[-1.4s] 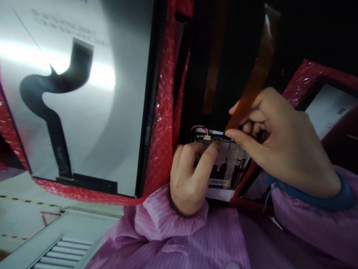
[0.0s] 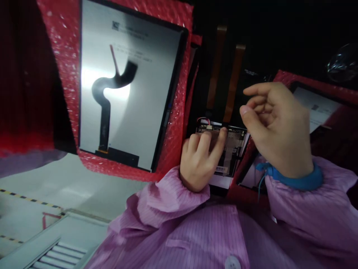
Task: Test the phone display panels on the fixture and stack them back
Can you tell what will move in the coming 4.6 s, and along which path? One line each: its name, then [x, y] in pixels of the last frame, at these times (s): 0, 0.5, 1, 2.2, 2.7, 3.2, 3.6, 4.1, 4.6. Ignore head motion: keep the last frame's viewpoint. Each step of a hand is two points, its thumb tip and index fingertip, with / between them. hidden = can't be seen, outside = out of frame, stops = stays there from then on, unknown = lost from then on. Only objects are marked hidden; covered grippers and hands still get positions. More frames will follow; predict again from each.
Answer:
left hand: [216, 143]/[226, 128] [218, 141]/[226, 128] [216, 140]/[225, 124] [201, 117]/[200, 121] [202, 117]/[199, 120] [201, 118]/[200, 123] [205, 117]/[201, 119] [200, 126]/[202, 117] [201, 128]/[203, 120]
right hand: [240, 109]/[241, 96] [241, 109]/[238, 101] [243, 107]/[238, 101] [216, 121]/[214, 124] [217, 119]/[214, 123] [216, 121]/[213, 122] [215, 120]/[210, 119] [237, 110]/[227, 108] [221, 121]/[214, 120]

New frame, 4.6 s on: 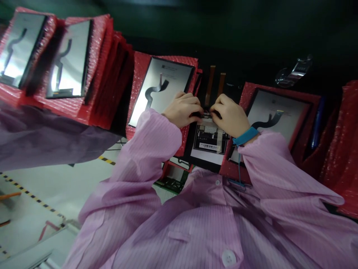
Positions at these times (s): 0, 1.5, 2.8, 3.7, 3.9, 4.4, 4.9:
orange flex ribbon cable: [220, 90] [222, 89] [223, 89] [225, 84] [227, 85] [228, 86] [242, 103]
left hand: [201, 118]/[202, 114] [203, 116]/[205, 116] [204, 115]/[203, 114] [229, 102]/[224, 96] [222, 102]/[224, 90] [235, 69]/[227, 62] [251, 103]/[248, 109]
right hand: [213, 112]/[210, 114] [209, 116]/[209, 117] [212, 114]/[210, 115] [268, 123]/[283, 98] [266, 124]/[266, 106] [274, 123]/[257, 132] [261, 125]/[258, 135]

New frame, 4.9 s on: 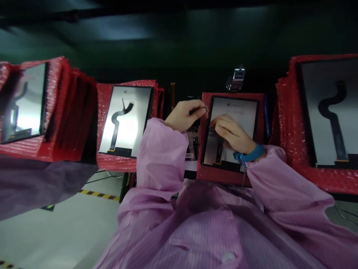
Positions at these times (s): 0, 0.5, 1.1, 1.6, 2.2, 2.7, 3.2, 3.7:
orange flex ribbon cable: [196, 111] hidden hidden hidden hidden hidden [192, 124] [192, 124]
left hand: [205, 109]/[205, 115] [207, 127]/[205, 132] [208, 128]/[206, 132] [207, 129]/[206, 133] [208, 129]/[205, 132] [209, 129]/[206, 130] [189, 152]/[195, 151] [207, 170]/[212, 162]
right hand: [214, 127]/[219, 135] [215, 126]/[218, 132] [214, 126]/[216, 132] [212, 127]/[214, 133] [213, 128]/[214, 133] [212, 128]/[212, 133] [246, 163]/[248, 150] [259, 181]/[263, 156]

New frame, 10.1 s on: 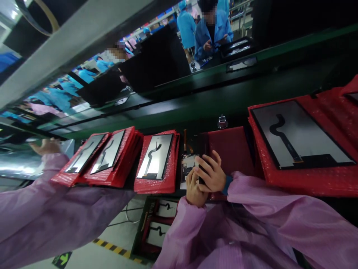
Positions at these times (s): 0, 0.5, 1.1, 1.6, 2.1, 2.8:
right hand: [194, 187]/[190, 169] [204, 172]/[201, 156] [195, 180]/[190, 165] [196, 179]/[190, 164] [195, 182]/[189, 165] [194, 183]/[187, 167]

